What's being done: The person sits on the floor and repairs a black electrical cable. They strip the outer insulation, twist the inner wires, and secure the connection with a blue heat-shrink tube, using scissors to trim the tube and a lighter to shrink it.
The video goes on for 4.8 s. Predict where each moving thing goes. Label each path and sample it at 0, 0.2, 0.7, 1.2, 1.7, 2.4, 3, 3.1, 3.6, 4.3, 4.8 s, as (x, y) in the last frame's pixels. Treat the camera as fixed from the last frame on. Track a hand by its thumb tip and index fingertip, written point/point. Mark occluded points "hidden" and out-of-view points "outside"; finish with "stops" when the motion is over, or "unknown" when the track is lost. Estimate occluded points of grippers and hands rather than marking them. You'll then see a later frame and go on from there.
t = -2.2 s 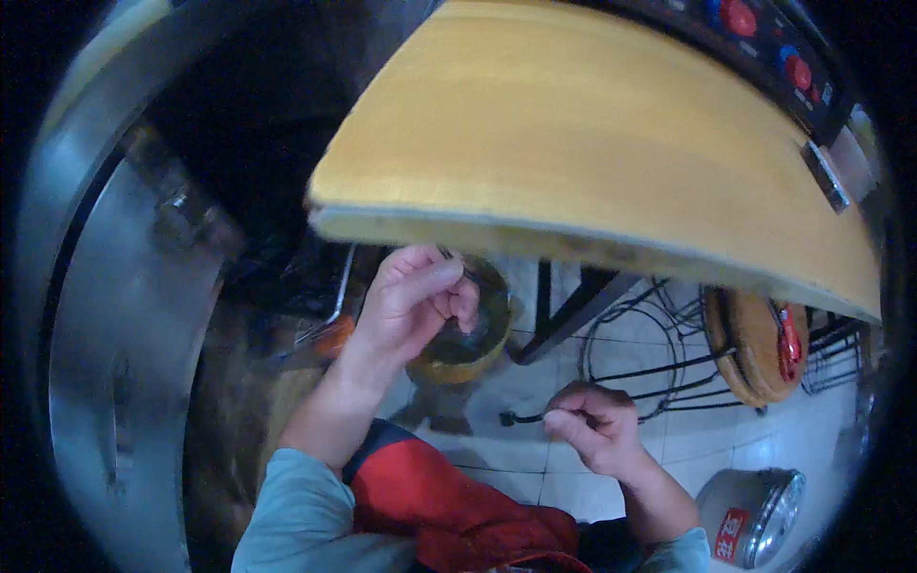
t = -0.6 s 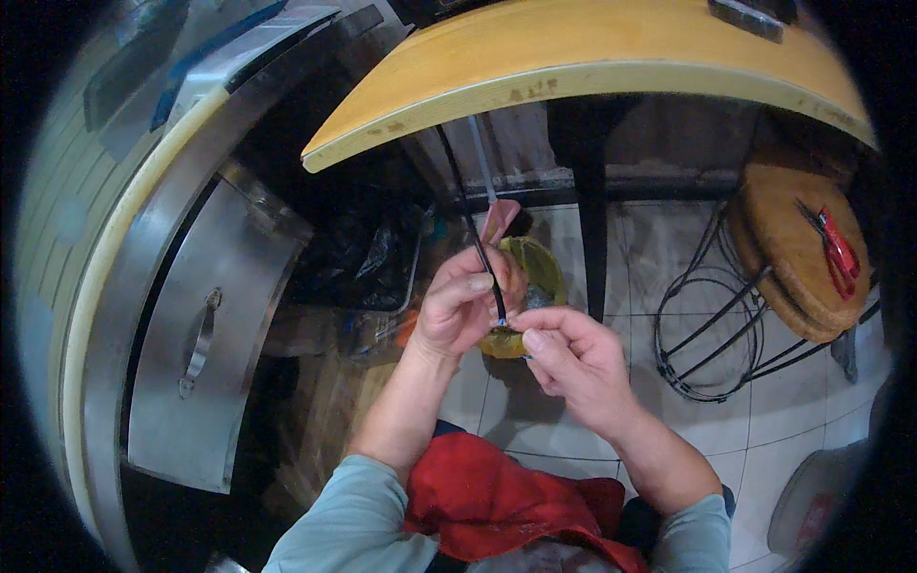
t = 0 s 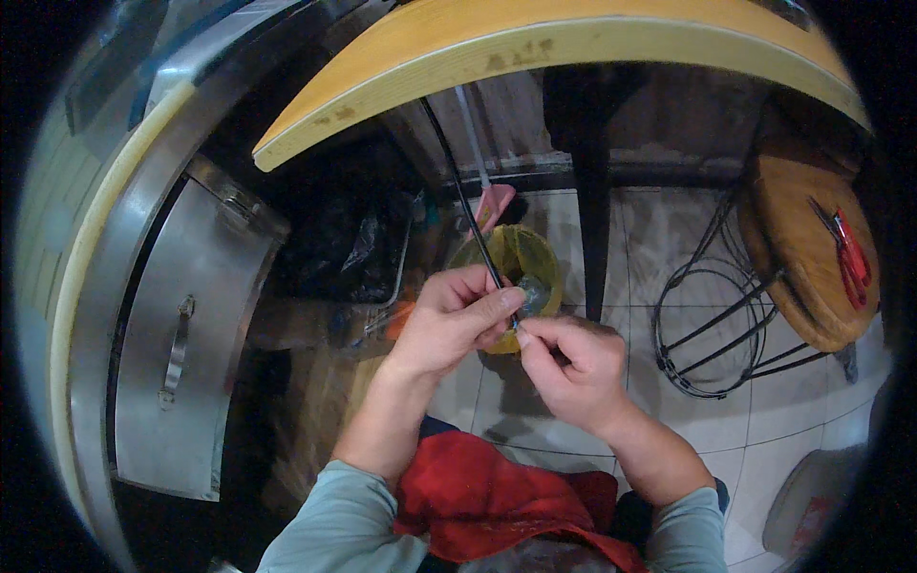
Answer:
long black appliance cable: (468, 215) (468, 211) (470, 210) (458, 206) (462, 200) (437, 144) stops
short black cord with plug: (559, 357) (562, 352) (570, 340) (555, 344) (574, 324) (538, 391) (562, 349) (560, 353) (543, 398) (560, 339) (558, 347)
left hand: (516, 293)/(510, 306) (508, 296)/(514, 302) (507, 292)/(514, 302) (492, 279)/(504, 293) (539, 305)/(569, 300) (548, 324)/(561, 341) (560, 332)/(569, 339) (557, 330)/(566, 335) (546, 323)/(559, 337) (552, 326)/(552, 313) (539, 321)/(542, 318)
right hand: (528, 335)/(529, 330) (530, 333)/(531, 328) (535, 327)/(536, 320) (553, 311)/(541, 290) (582, 300)/(580, 272) (604, 303)/(589, 299) (591, 329)/(596, 327) (589, 332)/(593, 332) (580, 335)/(580, 330) (570, 338)/(573, 333) (569, 337)/(574, 336)

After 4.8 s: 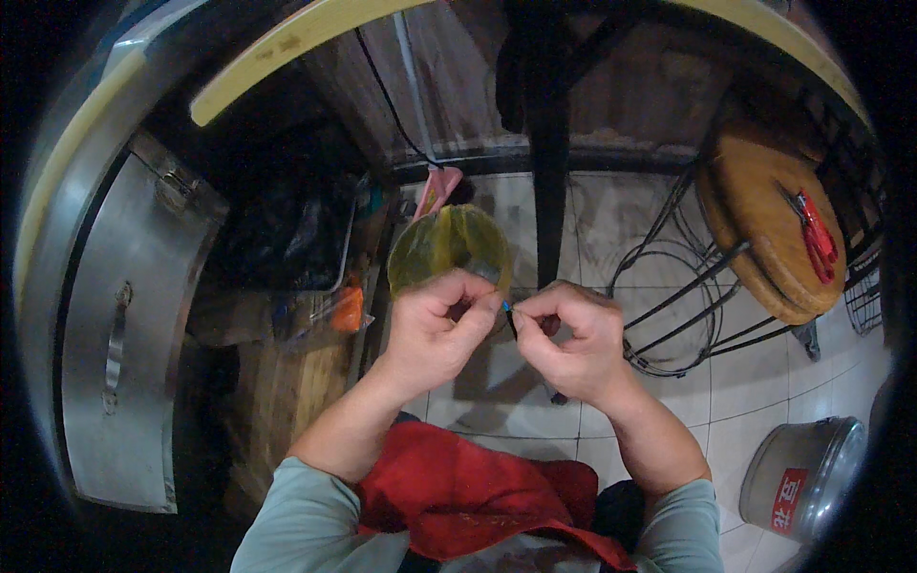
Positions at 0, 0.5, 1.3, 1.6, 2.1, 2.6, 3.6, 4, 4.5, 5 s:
long black appliance cable: (390, 109) (390, 109) (390, 109) (390, 109) (390, 109) (397, 115) (458, 138) (455, 148) (417, 144) (433, 148)
short black cord with plug: (513, 331) (509, 330) (514, 321) (519, 334) (511, 327) (520, 346) (544, 296) (572, 302) (471, 305) (525, 346)
left hand: (491, 304)/(495, 302) (487, 300)/(488, 302) (497, 300)/(499, 291) (492, 294)/(496, 293) (452, 258)/(460, 265) (436, 158)/(442, 162) (470, 172)/(484, 193) (506, 285)/(509, 237) (432, 261)/(433, 251) (478, 265)/(477, 249)
right hand: (525, 320)/(530, 319) (530, 318)/(537, 317) (525, 309)/(527, 307) (529, 307)/(525, 304) (523, 307)/(523, 310) (536, 321)/(536, 321) (551, 272)/(550, 256) (525, 277)/(531, 260) (473, 278)/(471, 265) (508, 273)/(499, 267)

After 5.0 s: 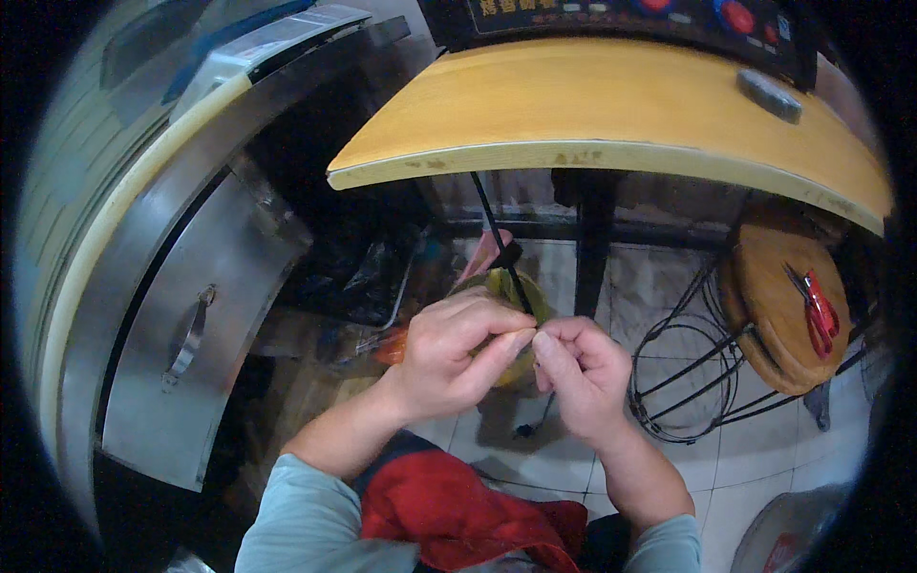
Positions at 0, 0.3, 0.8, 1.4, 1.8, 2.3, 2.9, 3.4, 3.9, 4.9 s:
long black appliance cable: (502, 246) (513, 246) (506, 245) (511, 245) (505, 237) (476, 221) (442, 204) stops
short black cord with plug: (549, 403) (555, 382) (550, 403) (567, 404) (570, 378) (511, 420) (523, 387) (508, 405) (524, 389) (527, 400)
left hand: (522, 337)/(523, 325) (533, 334)/(533, 326) (528, 331)/(529, 324) (532, 333)/(534, 327) (556, 386)/(557, 363) (518, 375)/(525, 384) (510, 375)/(522, 382) (510, 370)/(521, 381) (519, 381)/(529, 383) (519, 412)/(524, 402)
right hand: (543, 345)/(537, 339) (555, 340)/(551, 342) (555, 345)/(543, 339) (565, 337)/(548, 337) (573, 326)/(568, 316) (572, 348)/(559, 346) (545, 385)/(540, 382) (544, 383)/(538, 373) (548, 382)/(547, 377) (753, 329)/(754, 321)

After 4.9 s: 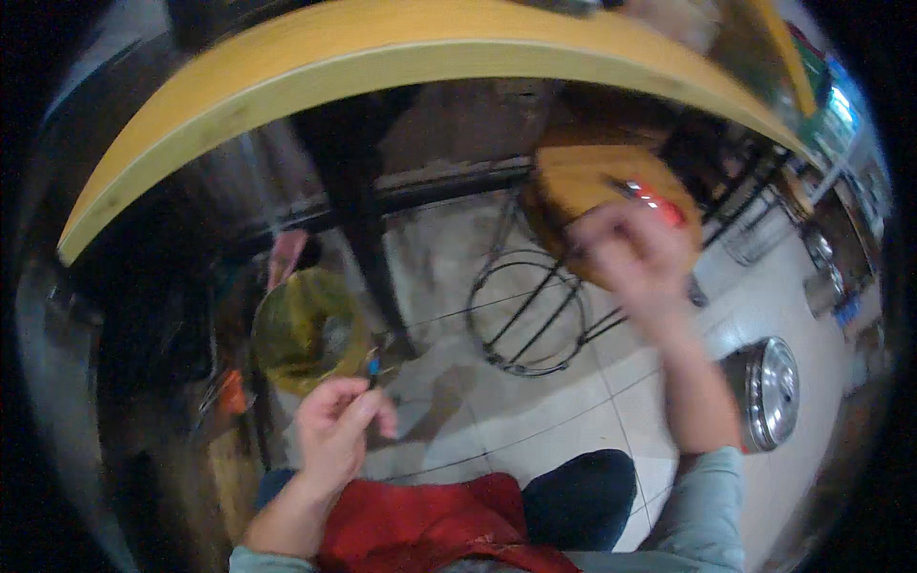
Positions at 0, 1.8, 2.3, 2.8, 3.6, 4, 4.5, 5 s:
short black cord with plug: (372, 384) (378, 400) (369, 375) (353, 377) (342, 402) (343, 390) (327, 378) (360, 406)
red-handled scissors: (649, 202) (565, 387) (415, 403) (390, 394) (373, 379) (373, 373) (378, 374) (555, 355)
left hand: (369, 399)/(370, 387) (371, 377)/(372, 363) (366, 379)/(365, 364) (351, 370)/(348, 358) (337, 359)/(338, 350) (342, 366)/(343, 356) (315, 357)/(327, 350) (355, 366)/(369, 366)
right hand: (590, 238)/(589, 231) (587, 393)/(600, 329) (425, 428)/(412, 398) (400, 409)/(385, 393) (368, 393)/(357, 370) (362, 382)/(358, 383) (374, 395)/(378, 370) (557, 360)/(562, 310)

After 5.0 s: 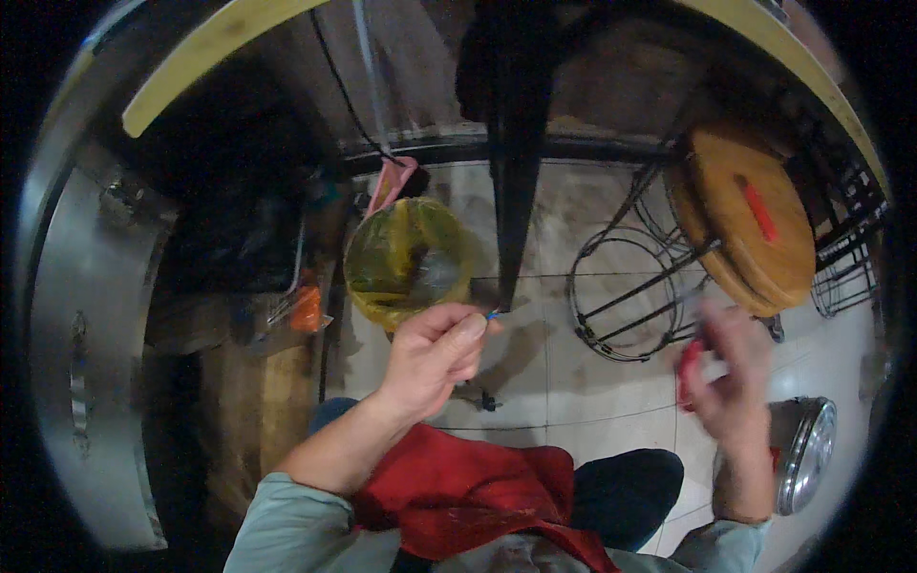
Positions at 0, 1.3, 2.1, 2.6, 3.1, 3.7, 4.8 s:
short black cord with plug: (466, 365) (484, 375) (492, 366) (493, 355) (502, 360) (517, 369) (516, 368)
red-handled scissors: (693, 352) (794, 248) stops
left hand: (471, 320)/(485, 322) (492, 366)/(502, 363) (499, 371)/(502, 363) (488, 359)/(491, 347) (495, 362)/(502, 353) (510, 376)/(512, 367) (509, 371)/(515, 362)
right hand: (680, 356)/(700, 306) (520, 367)/(512, 349) (520, 369)/(519, 362) (515, 365)/(513, 354) (533, 360)/(528, 360) (530, 366)/(530, 364) (535, 362)/(529, 368)

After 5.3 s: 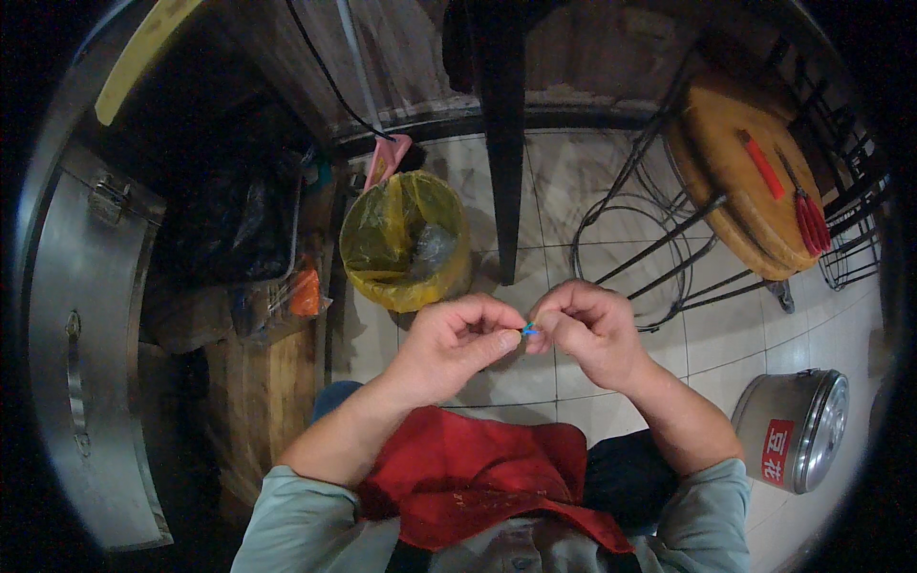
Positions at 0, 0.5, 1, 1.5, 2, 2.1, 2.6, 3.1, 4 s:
short black cord with plug: (521, 331) (511, 323) (516, 327) (518, 327) (519, 327) (518, 327) (513, 325) (510, 324) (504, 345)
left hand: (514, 338)/(520, 326) (504, 328)/(513, 318) (504, 331)/(513, 318) (504, 332)/(516, 321) (507, 333)/(519, 321) (507, 333)/(518, 319) (506, 333)/(515, 316) (510, 337)/(515, 319) (496, 333)/(494, 332)
right hand: (547, 317)/(542, 325) (553, 307)/(536, 313) (545, 327)/(532, 329) (549, 326)/(535, 331) (553, 325)/(537, 331) (551, 327)/(536, 331) (550, 328)/(533, 330) (546, 324)/(531, 330) (523, 345)/(514, 351)

